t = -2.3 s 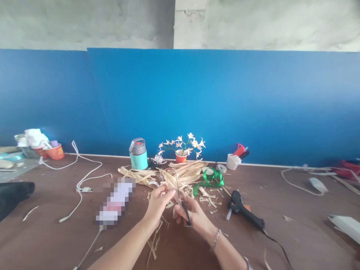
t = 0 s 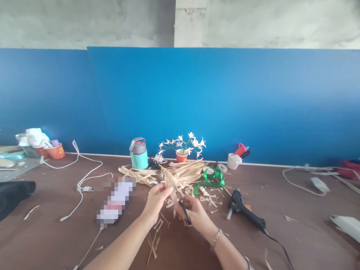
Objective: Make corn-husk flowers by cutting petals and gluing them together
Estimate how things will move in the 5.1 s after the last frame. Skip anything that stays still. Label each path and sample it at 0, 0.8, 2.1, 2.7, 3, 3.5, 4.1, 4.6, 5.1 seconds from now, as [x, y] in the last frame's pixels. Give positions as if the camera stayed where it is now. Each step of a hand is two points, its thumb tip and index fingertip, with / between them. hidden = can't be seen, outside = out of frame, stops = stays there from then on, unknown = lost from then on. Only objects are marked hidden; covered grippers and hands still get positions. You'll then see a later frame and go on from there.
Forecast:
right hand: [172, 209]/[177, 205] [174, 208]/[177, 205] [175, 210]/[178, 194] [175, 211]/[176, 197] [174, 213]/[176, 199] [175, 212]/[176, 197] [176, 212]/[176, 200] [176, 212]/[174, 203] [177, 212]/[172, 202]

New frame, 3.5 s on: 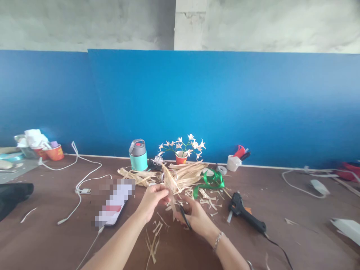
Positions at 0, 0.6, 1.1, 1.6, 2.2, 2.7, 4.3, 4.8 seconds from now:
large dried corn husk piece: [170, 188] [171, 189] [171, 189] [171, 189] [171, 189] [171, 190] [173, 195] [173, 196]
right hand: [175, 214]/[176, 199] [175, 215]/[176, 202] [176, 215]/[173, 205] [176, 215]/[172, 205] [176, 214]/[172, 205] [177, 214]/[172, 207] [174, 213]/[171, 201] [174, 215]/[172, 205]

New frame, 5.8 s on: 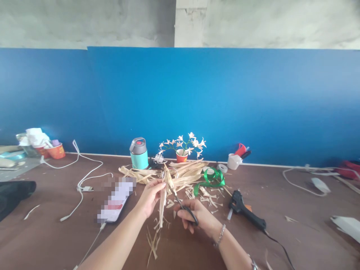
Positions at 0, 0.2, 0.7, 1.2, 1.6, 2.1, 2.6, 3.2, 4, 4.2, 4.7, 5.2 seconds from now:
black-handled scissors: [180, 203] [180, 203] [180, 204] [180, 204] [181, 204] [182, 207] [184, 209] [185, 210] [192, 191] stops
large dried corn husk piece: [165, 187] [165, 188] [164, 188] [164, 189] [164, 188] [167, 190] [172, 192] [171, 192] [154, 179] [152, 180] stops
left hand: [166, 184]/[166, 185] [167, 185]/[165, 185] [167, 185]/[166, 185] [166, 186]/[165, 185] [165, 184]/[164, 185] [163, 182]/[162, 182] [169, 186]/[168, 185] [168, 186]/[167, 186] [151, 187]/[153, 169] [164, 195]/[171, 196] [166, 200]/[171, 205] [165, 193]/[169, 194]
right hand: [177, 213]/[176, 213] [177, 213]/[176, 214] [178, 214]/[176, 215] [177, 215]/[176, 216] [177, 214]/[177, 216] [177, 214]/[176, 215] [175, 212]/[175, 212] [174, 213]/[176, 213] [193, 200]/[196, 196] [193, 202]/[196, 195] [192, 204]/[195, 194] [194, 200]/[195, 195]

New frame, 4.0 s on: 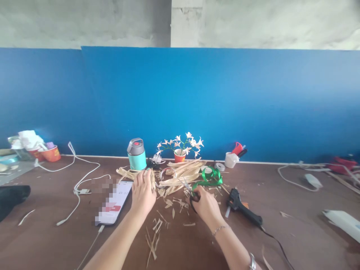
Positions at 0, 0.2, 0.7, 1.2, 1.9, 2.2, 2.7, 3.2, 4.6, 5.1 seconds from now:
black-handled scissors: [190, 191] [190, 195] [189, 195] [191, 192] [194, 189] [193, 190] [189, 194] [186, 196] [191, 200] [191, 200]
large dried corn husk piece: [152, 180] [150, 181] [150, 184] [150, 183] [149, 184] [145, 187] stops
black hot glue gun: [240, 206] [240, 206] [240, 206] [240, 206] [240, 206] [240, 206] [240, 206] [240, 206] [244, 193] [220, 190]
left hand: [149, 188]/[151, 170] [162, 196]/[169, 196] [164, 201]/[169, 206] [164, 194]/[167, 194] [166, 194]/[171, 193] [163, 194]/[167, 194] [162, 195]/[165, 196] stops
right hand: [191, 200]/[194, 195] [191, 201]/[194, 195] [190, 203]/[193, 193] [193, 200]/[194, 195] [195, 195]/[193, 190] [194, 196]/[192, 191] [190, 201]/[190, 198] [190, 207]/[188, 198] [248, 203]/[250, 189] [222, 200]/[223, 188]

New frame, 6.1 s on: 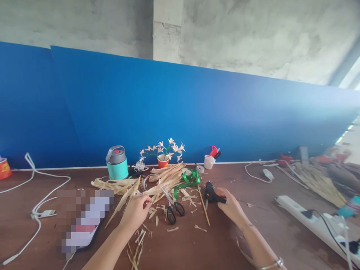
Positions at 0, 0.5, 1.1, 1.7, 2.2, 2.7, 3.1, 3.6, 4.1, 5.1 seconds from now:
black hot glue gun: [213, 194] [211, 190] [213, 187] [219, 188] [212, 196] [214, 195] [213, 202] stops
thin wooden stick: [204, 205] [204, 205] [204, 205] [204, 205] [204, 205] [204, 205] [204, 205] [199, 206] [175, 174] [172, 181]
clear round plastic lid: [152, 181] [152, 181] [147, 166] [212, 196] [208, 195] [209, 191] stops
left hand: [148, 203]/[152, 204] [155, 188]/[157, 185] [157, 175]/[159, 173] [209, 213]/[211, 211] [197, 209]/[200, 210] [193, 211]/[197, 212] [193, 209]/[195, 212] [193, 211]/[199, 210] [172, 170]/[172, 171] [140, 213]/[144, 216]
right hand: [222, 204]/[217, 190] [218, 199]/[215, 187] [219, 197]/[218, 185] [226, 200]/[221, 186] [221, 207]/[215, 195] [221, 205]/[219, 195] [223, 215]/[218, 202] [220, 207]/[217, 195] [196, 189]/[193, 179] [181, 192]/[176, 186]

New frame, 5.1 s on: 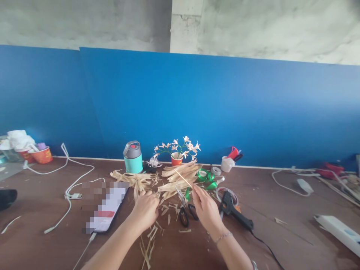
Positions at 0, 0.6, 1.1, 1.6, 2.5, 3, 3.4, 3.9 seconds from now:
thin wooden stick: [187, 183] [169, 199] [174, 198] [175, 200] [184, 190] [178, 203] [177, 203] [176, 199]
small corn husk petal: hidden [166, 200] [167, 195] [165, 192] [170, 195] stops
left hand: [152, 209]/[156, 212] [174, 202]/[174, 202] [172, 200]/[174, 202] [170, 197]/[171, 200] [173, 198]/[173, 202] [174, 198]/[174, 202] [175, 200]/[175, 203] [171, 201]/[168, 207]
right hand: [195, 194]/[190, 187] [180, 206]/[173, 197] [178, 205]/[173, 203] [181, 205]/[175, 206] [194, 199]/[185, 184] [179, 205]/[173, 197] [179, 206]/[173, 197] [183, 212]/[170, 195]

